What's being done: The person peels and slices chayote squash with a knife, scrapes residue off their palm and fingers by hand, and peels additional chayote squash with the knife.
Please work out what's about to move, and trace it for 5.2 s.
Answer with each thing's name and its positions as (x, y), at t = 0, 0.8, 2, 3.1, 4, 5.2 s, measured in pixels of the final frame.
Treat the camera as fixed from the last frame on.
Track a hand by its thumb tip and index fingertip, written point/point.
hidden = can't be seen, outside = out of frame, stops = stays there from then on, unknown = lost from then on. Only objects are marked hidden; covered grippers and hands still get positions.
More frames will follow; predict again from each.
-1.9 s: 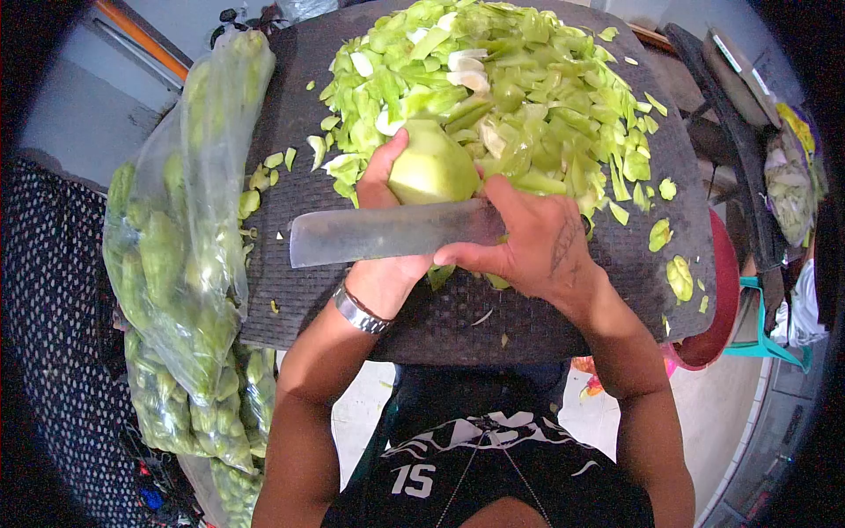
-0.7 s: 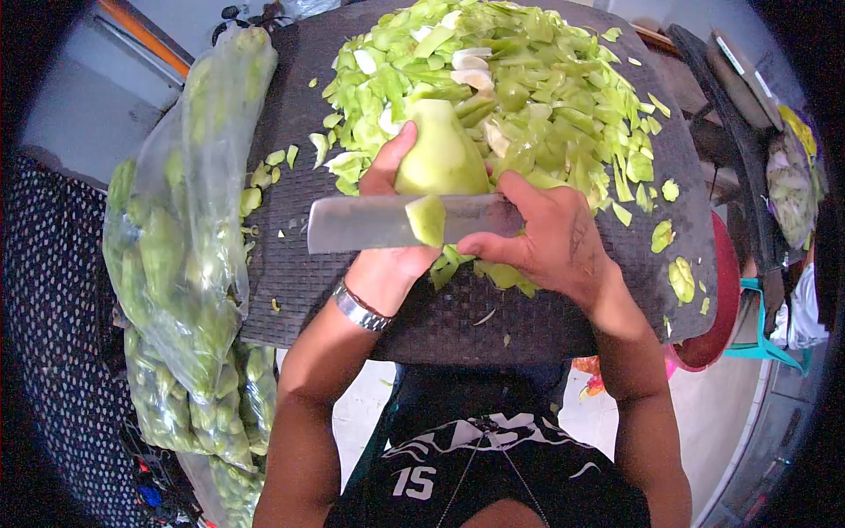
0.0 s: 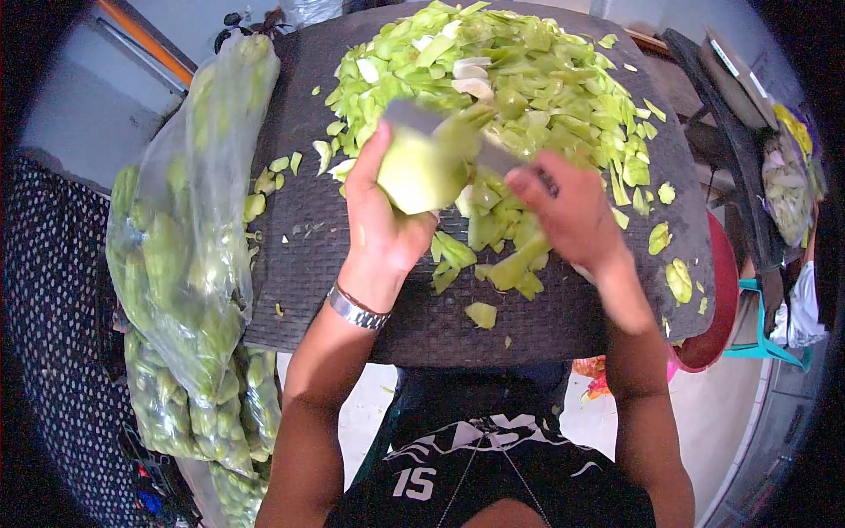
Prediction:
broad steel knife with black handle: (478, 149) (537, 114) (542, 104) (446, 201) (552, 99) (463, 189)
peeled pale green chayote: (422, 169) (435, 158) (467, 173) (455, 160) (468, 175) (476, 202)
left hand: (367, 125)/(411, 112) (405, 145)/(450, 118) (470, 202)/(471, 123) (400, 160)/(432, 138) (457, 193)/(474, 124) (472, 217)/(466, 141)
right hand: (506, 181)/(541, 186) (556, 141)/(585, 164) (570, 146)/(581, 163) (494, 228)/(535, 201) (575, 136)/(597, 159) (512, 213)/(552, 183)

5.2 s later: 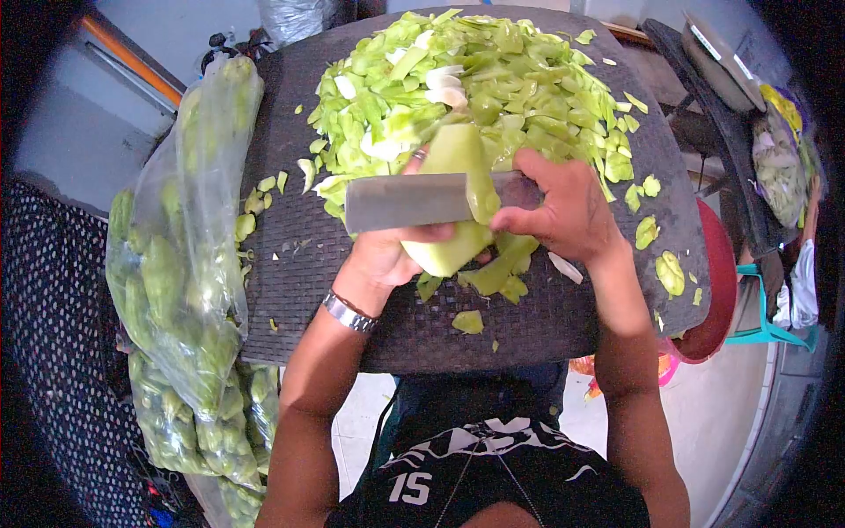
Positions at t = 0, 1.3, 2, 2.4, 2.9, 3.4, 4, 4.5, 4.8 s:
broad steel knife with black handle: (436, 199) (498, 105) (467, 202) (397, 152) (426, 259) (418, 286) (430, 297) (442, 307) (450, 301)
peeled pale green chayote: (449, 211) (422, 179) (414, 183) (403, 194) (424, 260) (417, 273) (425, 286) (438, 296) (446, 299)
left hand: (442, 227)/(438, 152) (375, 142)/(432, 137) (351, 149)/(411, 141) (354, 149)/(412, 143) (363, 213)/(417, 199) (343, 237)/(408, 219) (337, 229)/(431, 232) (360, 230)/(445, 231) (362, 236)/(449, 238)
right hand: (484, 220)/(526, 186) (532, 139)/(555, 172) (434, 246)/(456, 214) (436, 257)/(468, 212) (455, 335)/(454, 340) (446, 353)/(458, 325) (468, 357)/(468, 330) (474, 364)/(472, 302) (476, 356)/(470, 337)

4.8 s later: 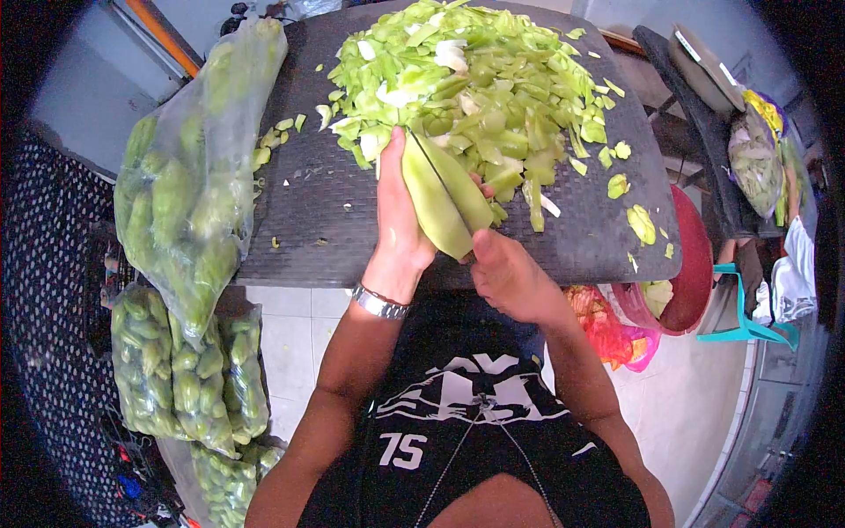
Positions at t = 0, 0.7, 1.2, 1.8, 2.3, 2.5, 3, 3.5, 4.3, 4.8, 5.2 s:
broad steel knife with black handle: (449, 195) (456, 199) (469, 205) (474, 192) (474, 188) (474, 187) (471, 188) (471, 191) (476, 204) (472, 190) (482, 171)
peeled pale green chayote: (445, 194) (447, 200) (446, 203) (459, 193) (458, 193) (457, 193) (461, 192) (462, 185) (462, 195) (426, 192) (420, 184)
left hand: (384, 132)/(450, 147) (395, 125)/(372, 103) (437, 231)/(443, 170) (460, 223)/(452, 158) (469, 222)/(443, 150) (471, 225)/(441, 152) (474, 223)/(439, 158) (468, 218)/(451, 148) (479, 219)/(468, 182) (452, 219)/(414, 194) (442, 200)/(393, 171)
right hand: (471, 233)/(463, 241) (476, 240)/(495, 227) (487, 228)/(501, 218) (501, 213)/(515, 209) (505, 212)/(520, 194) (510, 202)/(529, 183) (504, 200)/(525, 185) (502, 213)/(513, 206) (512, 237)/(506, 208) (491, 208)/(505, 216) (505, 199)/(509, 222)

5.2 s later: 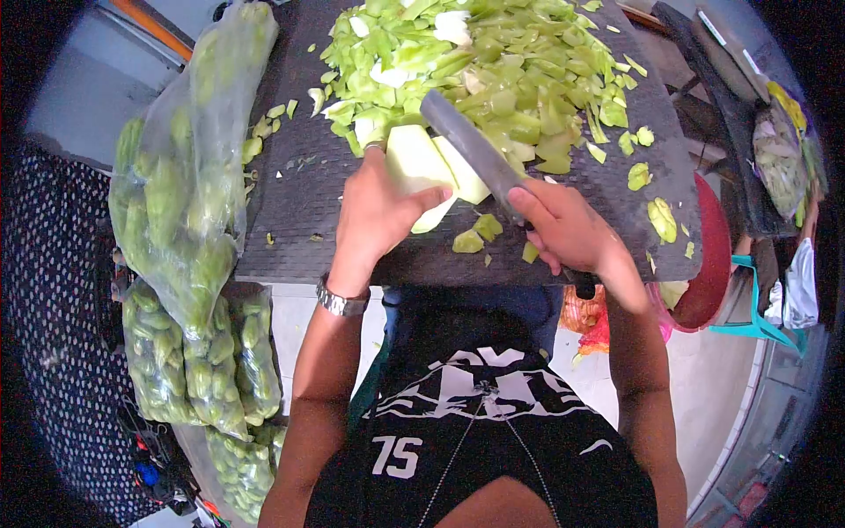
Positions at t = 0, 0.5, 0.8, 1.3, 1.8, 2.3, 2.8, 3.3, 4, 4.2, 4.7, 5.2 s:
broad steel knife with black handle: (486, 161) (525, 73) (537, 58) (404, 81) (415, 49) (429, 34) (436, 37) (447, 25) (542, 53) (538, 49) (498, 119) (495, 157)
peeled pale green chayote: (417, 174) (401, 114) (419, 59) (412, 60) (421, 69) (424, 70) (438, 73) (446, 63) (414, 37) (413, 43) (409, 70) (418, 71)
left hand: (442, 193)/(388, 160) (369, 99)/(418, 80) (396, 31)/(430, 18) (387, 48)/(410, 32) (392, 51)/(408, 32) (413, 48)/(428, 36) (426, 54)/(438, 46) (448, 49)/(453, 40) (361, 19)/(413, 0) (359, 14)/(423, 3) (370, 25)/(417, 30) (388, 35)/(429, 29)
right hand: (512, 194)/(516, 218) (541, 108)/(529, 131) (509, 60)/(511, 19) (434, 111)/(466, 30) (447, 81)/(480, 62) (473, 64)/(481, 67) (466, 72)/(495, 56) (487, 57)/(506, 55) (560, 49)/(538, 75) (553, 51)/(534, 72) (524, 156)/(526, 102) (521, 205)/(521, 145)

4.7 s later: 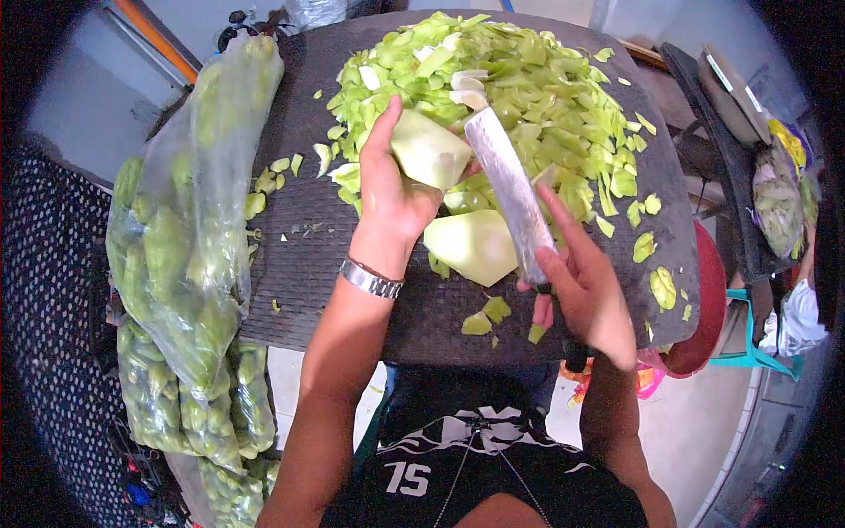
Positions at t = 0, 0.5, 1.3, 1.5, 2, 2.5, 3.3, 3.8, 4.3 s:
broad steel knife with black handle: (518, 211) (512, 254) (516, 260) (518, 249) (514, 257) (544, 264) (529, 256) (493, 259) (494, 253)
peeled pale green chayote: (428, 149) (438, 153) (467, 179) (473, 171) (467, 159) (486, 179) (451, 157) (449, 163) (462, 167)
left hand: (389, 96)/(437, 100) (409, 112)/(451, 101) (436, 117)/(484, 122) (444, 127)/(483, 124) (440, 121)/(489, 118) (478, 133)/(505, 120) (392, 115)/(462, 104) (389, 120)/(452, 109) (395, 129)/(462, 115)
right hand: (541, 254)/(547, 192) (535, 302)/(539, 241) (527, 306)/(540, 245) (522, 295)/(540, 233) (526, 303)/(533, 242) (570, 303)/(559, 246) (539, 323)/(533, 275) (519, 316)/(522, 268) (521, 310)/(525, 262)

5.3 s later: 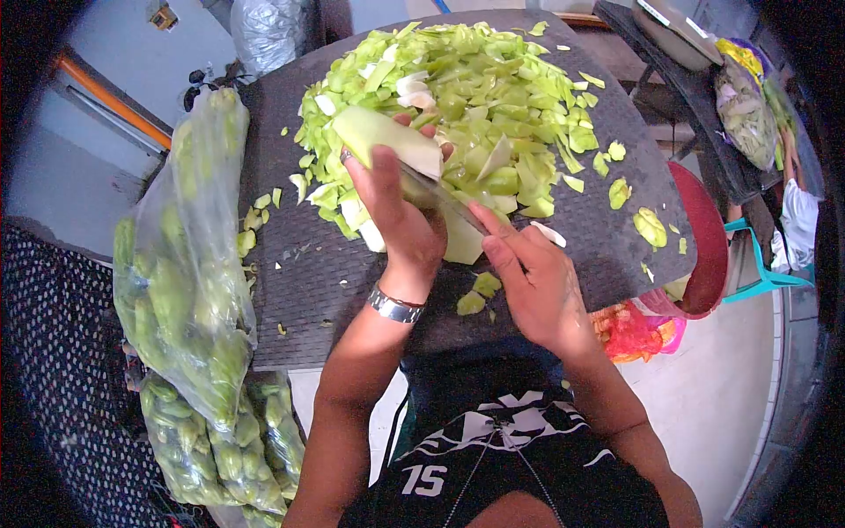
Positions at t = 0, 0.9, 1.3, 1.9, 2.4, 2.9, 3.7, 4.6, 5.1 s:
broad steel knife with black handle: (452, 206) (505, 182) (459, 215) (476, 190) (501, 167) (502, 118) (440, 81) (487, 93) (520, 100)
peeled pale green chayote: (389, 148) (406, 150) (397, 152) (394, 135) (426, 151) (424, 154) (440, 156) (687, 167) hidden
left hand: (372, 143)/(379, 118) (357, 121)/(406, 109) (344, 127)/(392, 114) (461, 142)/(402, 111) (418, 144)/(436, 119) (419, 163)/(437, 129) (440, 169)/(451, 124) (705, 165)/(688, 171) (469, 142)/(411, 154)
right hand: (491, 243)/(482, 206) (548, 225)/(534, 206) (505, 260)/(490, 219) (516, 221)/(503, 195) (547, 192)/(546, 195) (531, 146)/(530, 158) (440, 146)/(452, 127) (472, 128)/(491, 129) (507, 110)/(498, 111)

